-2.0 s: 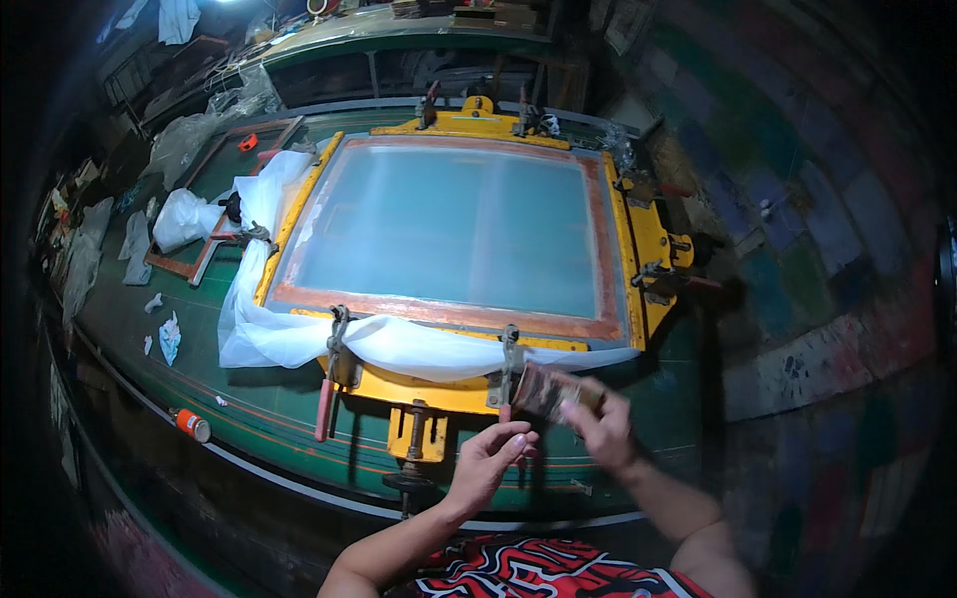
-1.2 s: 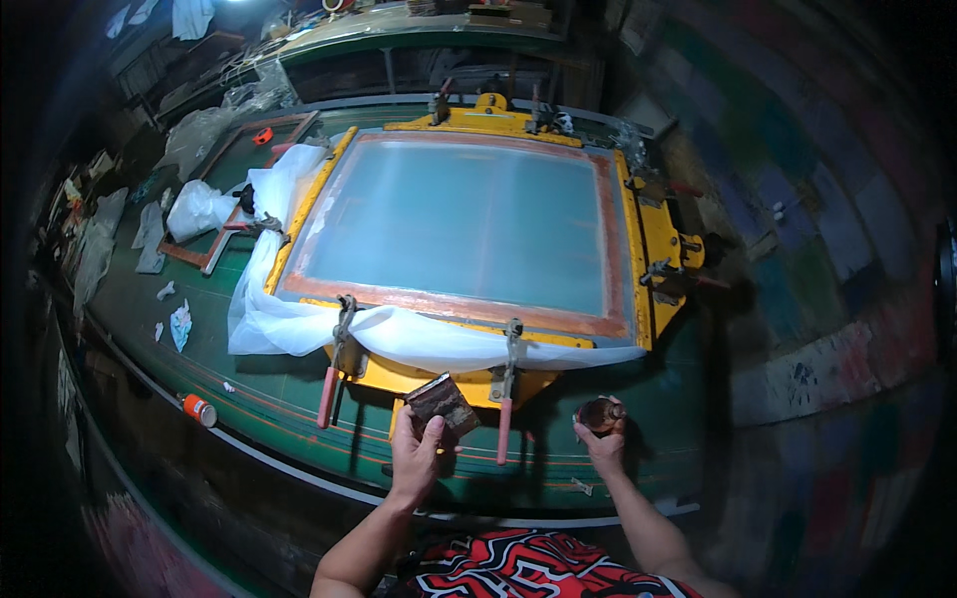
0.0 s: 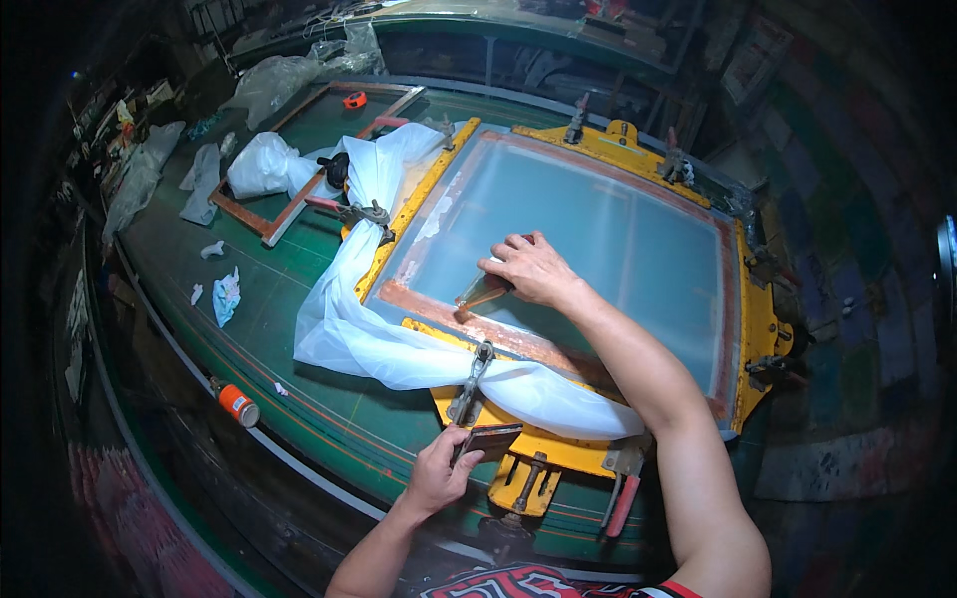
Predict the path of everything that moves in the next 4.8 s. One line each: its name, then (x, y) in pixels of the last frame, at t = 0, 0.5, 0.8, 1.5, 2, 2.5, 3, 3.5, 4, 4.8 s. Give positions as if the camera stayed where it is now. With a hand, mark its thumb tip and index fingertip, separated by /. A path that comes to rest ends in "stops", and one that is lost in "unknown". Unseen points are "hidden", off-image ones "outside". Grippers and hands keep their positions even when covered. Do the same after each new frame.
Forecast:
small brown rectangular scraper: (492, 440) (492, 439) (492, 440) (491, 438) (490, 437) (490, 437) (488, 437) (476, 435) (409, 360) (441, 321)
bottle of amber glue with blue label: (490, 286) (490, 287) (491, 288) (496, 290) (497, 291) (498, 293) (497, 293) (502, 296) (518, 302) (550, 316)
left hand: (481, 452)/(471, 436) (482, 452)/(471, 435) (482, 451)/(472, 436) (482, 450)/(472, 435) (481, 450)/(471, 435) (481, 450)/(471, 435) (480, 449)/(472, 435) (468, 443)/(461, 431) (399, 361)/(398, 350) (432, 333)/(428, 315)
right hand: (506, 278)/(486, 267) (507, 277)/(484, 265) (506, 274)/(485, 267) (512, 278)/(491, 268) (521, 284)/(494, 268) (524, 287)/(495, 269) (524, 288)/(493, 270) (532, 300)/(503, 270) (548, 308)/(519, 277) (577, 323)/(552, 291)

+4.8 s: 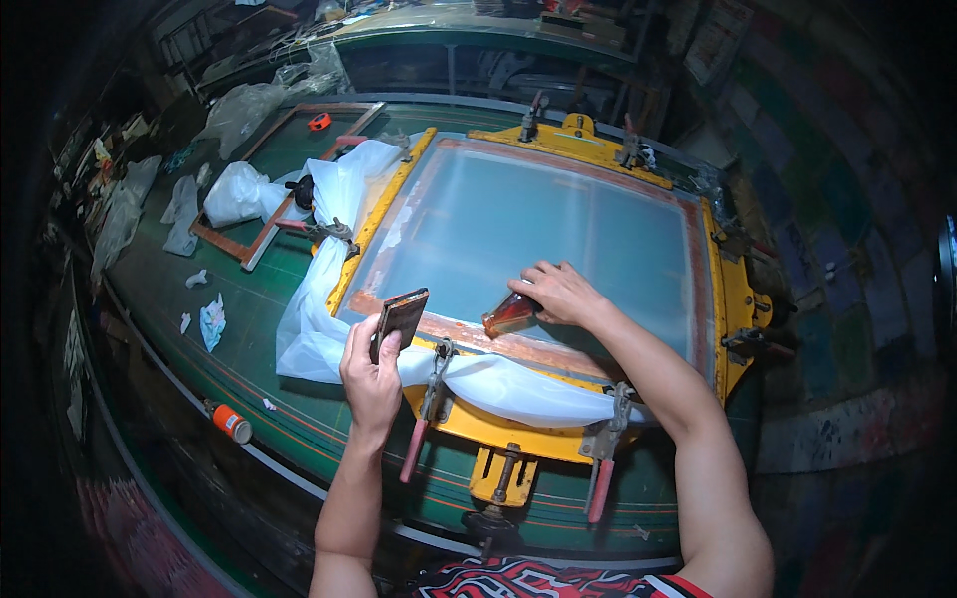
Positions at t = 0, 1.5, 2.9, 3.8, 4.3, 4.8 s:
small brown rectangular scraper: (399, 323) (493, 315) (497, 316) (463, 306) (457, 316) (441, 325)
bottle of amber glue with blue label: (514, 311) (556, 319) (632, 479) stops
left hand: (392, 335)/(387, 318) (472, 327)/(488, 310) (465, 322)/(487, 291) (422, 329)/(419, 308) (448, 425)/(446, 407) (446, 422)/(445, 406)
right hand: (542, 315)/(513, 286) (570, 338)/(561, 295) (652, 476)/(656, 458) (473, 308)/(475, 299) (468, 315)/(471, 307) (455, 319)/(444, 313)

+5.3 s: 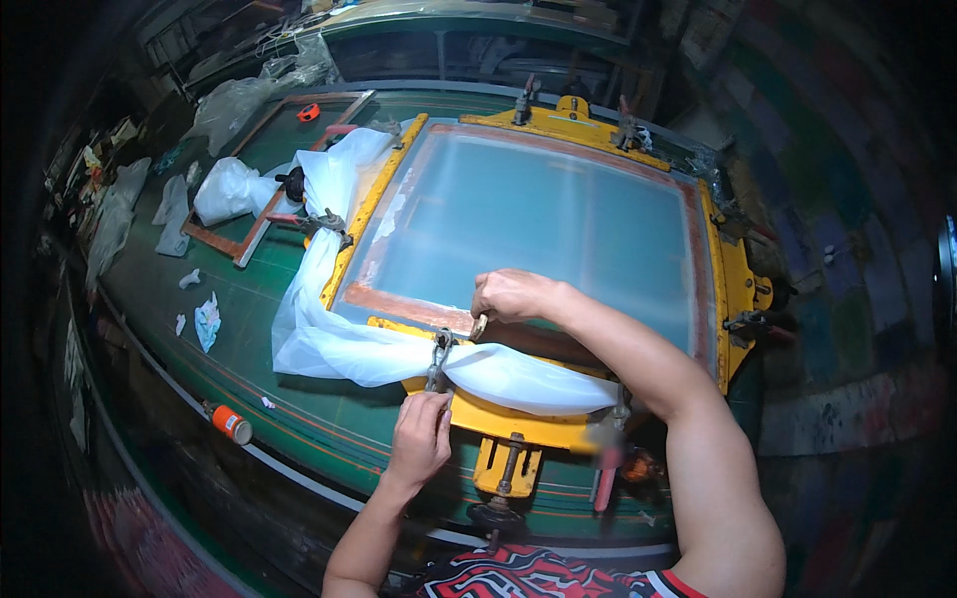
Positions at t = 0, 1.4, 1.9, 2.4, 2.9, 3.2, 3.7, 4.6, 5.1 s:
small brown rectangular scraper: (478, 324) (580, 458) (488, 476) (476, 510) (461, 502) (403, 456) (291, 317) (326, 267) (331, 268)
bottle of amber glue with blue label: (639, 466) (639, 466) (639, 466) (629, 437) (674, 443) (644, 402) (461, 217) (457, 132) (459, 133)
left hand: (447, 414)/(447, 397) (533, 490)/(544, 477) (476, 483)/(478, 455) (467, 513)/(465, 493) (466, 519)/(446, 486) (411, 481)/(393, 436) (291, 340)/(287, 305) (318, 282)/(316, 259) (323, 284)/(321, 261)
right hand: (492, 319)/(476, 317) (585, 472)/(593, 460) (664, 500)/(639, 518) (603, 447)/(633, 430) (648, 455)/(683, 435) (614, 431)/(667, 393) (459, 258)/(479, 208) (477, 138)/(475, 118) (478, 145)/(477, 116)

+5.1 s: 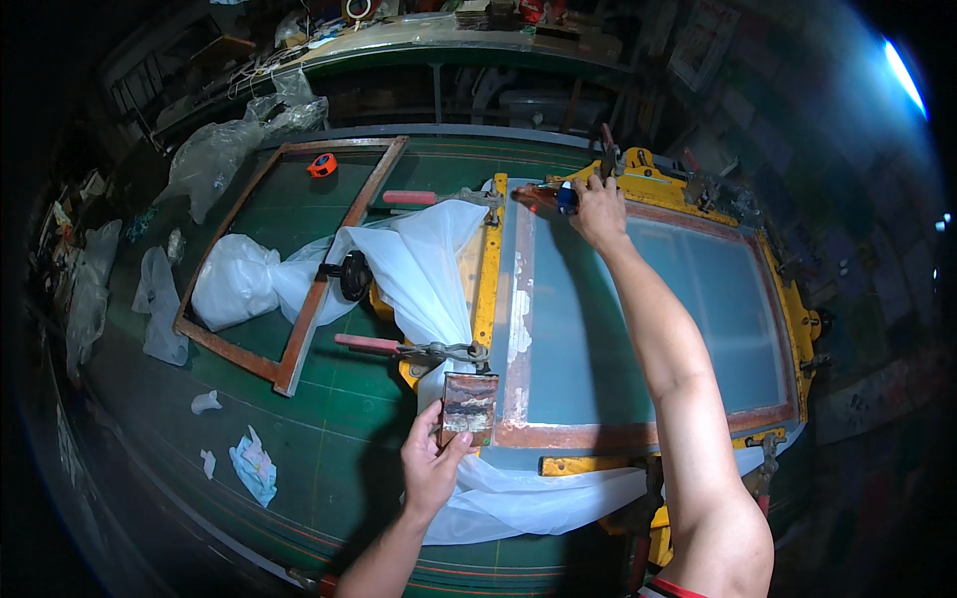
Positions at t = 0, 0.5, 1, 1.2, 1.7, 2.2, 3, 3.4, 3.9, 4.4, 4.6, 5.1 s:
small brown rectangular scraper: (468, 408) (471, 411) (471, 413) (471, 413) (466, 420) (436, 439) (486, 383) (500, 387) (502, 372) (488, 378) (489, 387) (505, 368)
bottle of amber glue with blue label: (552, 200) (555, 198) (551, 197) (551, 197) (560, 231) (558, 329) (570, 387) (574, 367) (543, 540) (463, 579) stops
left hand: (466, 433)/(444, 397) (468, 434)/(445, 401) (470, 437)/(447, 402) (468, 436)/(447, 403) (463, 444)/(440, 409) (436, 465)/(411, 426) (464, 403)/(466, 374) (475, 403)/(484, 375) (480, 380)/(482, 346) (475, 376)/(472, 348) (483, 382)/(477, 352) (510, 385)/(505, 350)
right hand: (581, 217)/(577, 182) (582, 220)/(582, 183) (577, 219)/(578, 183) (575, 219)/(578, 183) (583, 253)/(584, 215) (587, 347)/(583, 306) (585, 412)/(582, 365) (581, 394)/(589, 346) (522, 566)/(533, 519) (477, 580)/(463, 550) (510, 519)/(511, 509) (506, 393)/(519, 335)

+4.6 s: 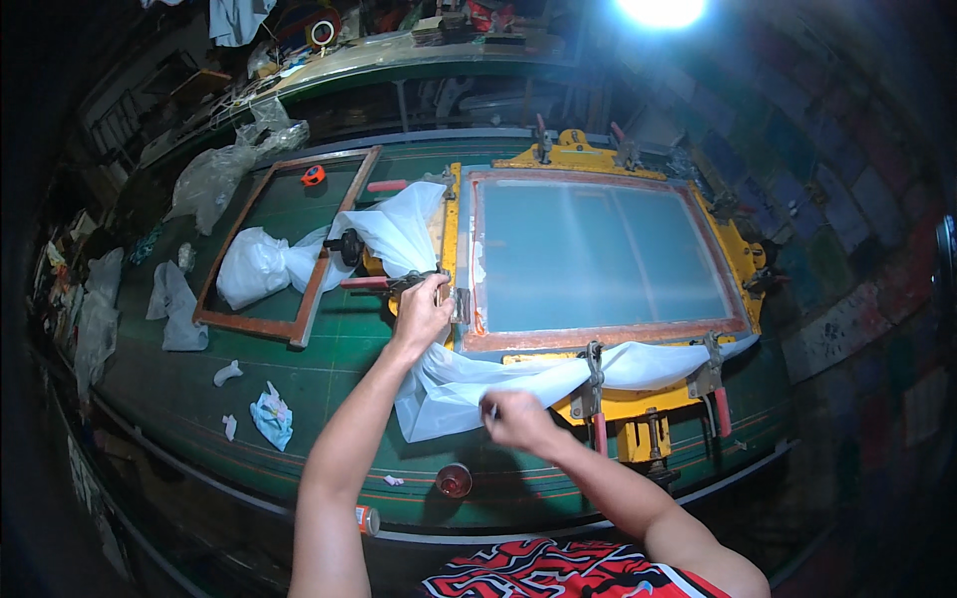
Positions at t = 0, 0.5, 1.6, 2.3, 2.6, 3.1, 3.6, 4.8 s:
small brown rectangular scraper: (455, 303) (464, 286) (499, 323) (496, 323) (493, 320) (488, 318) (494, 315) (485, 279)
left hand: (449, 300)/(443, 279) (469, 297)/(463, 276) (408, 287)/(406, 277) stops
right hand: (485, 415)/(485, 408) (467, 305)/(470, 259) (509, 317)/(520, 294) (503, 313)/(515, 291) (505, 313)/(515, 291) (497, 307)/(508, 286) (503, 305)/(515, 284) (493, 269)/(503, 252)

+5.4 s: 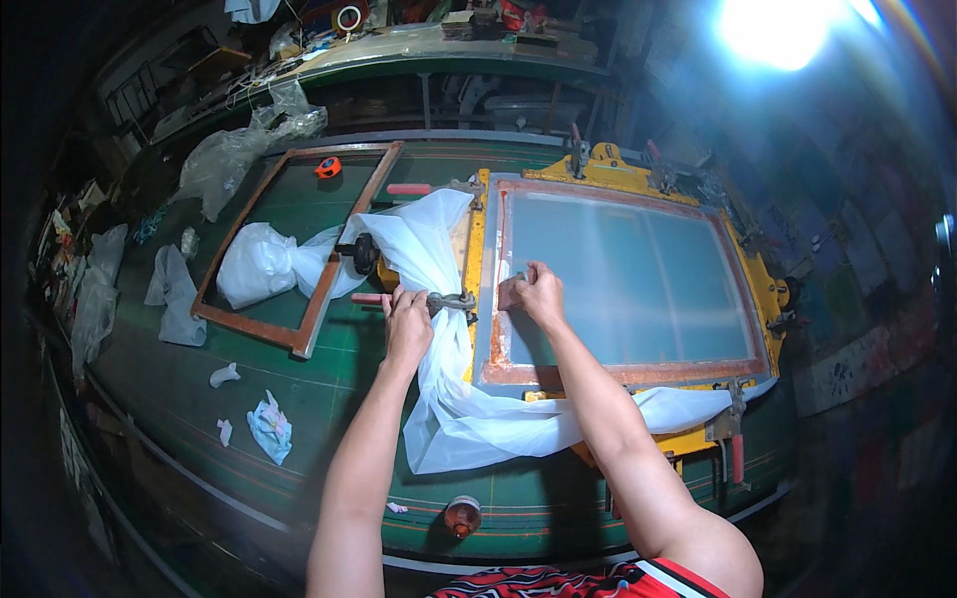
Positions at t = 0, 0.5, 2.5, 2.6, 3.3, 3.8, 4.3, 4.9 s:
small brown rectangular scraper: (511, 293) (515, 280) (519, 235) (517, 235) (517, 224) (507, 214) (518, 208) (510, 201)
left hand: (424, 310)/(424, 293) (422, 312)/(424, 294) (418, 323)/(422, 298) stops
right hand: (521, 283)/(531, 266) (523, 273)/(533, 257) (526, 223)/(535, 213) (526, 222)/(534, 212) (526, 213)/(537, 197) (515, 205)/(522, 193) (525, 202)/(534, 192) (518, 196)/(526, 186)

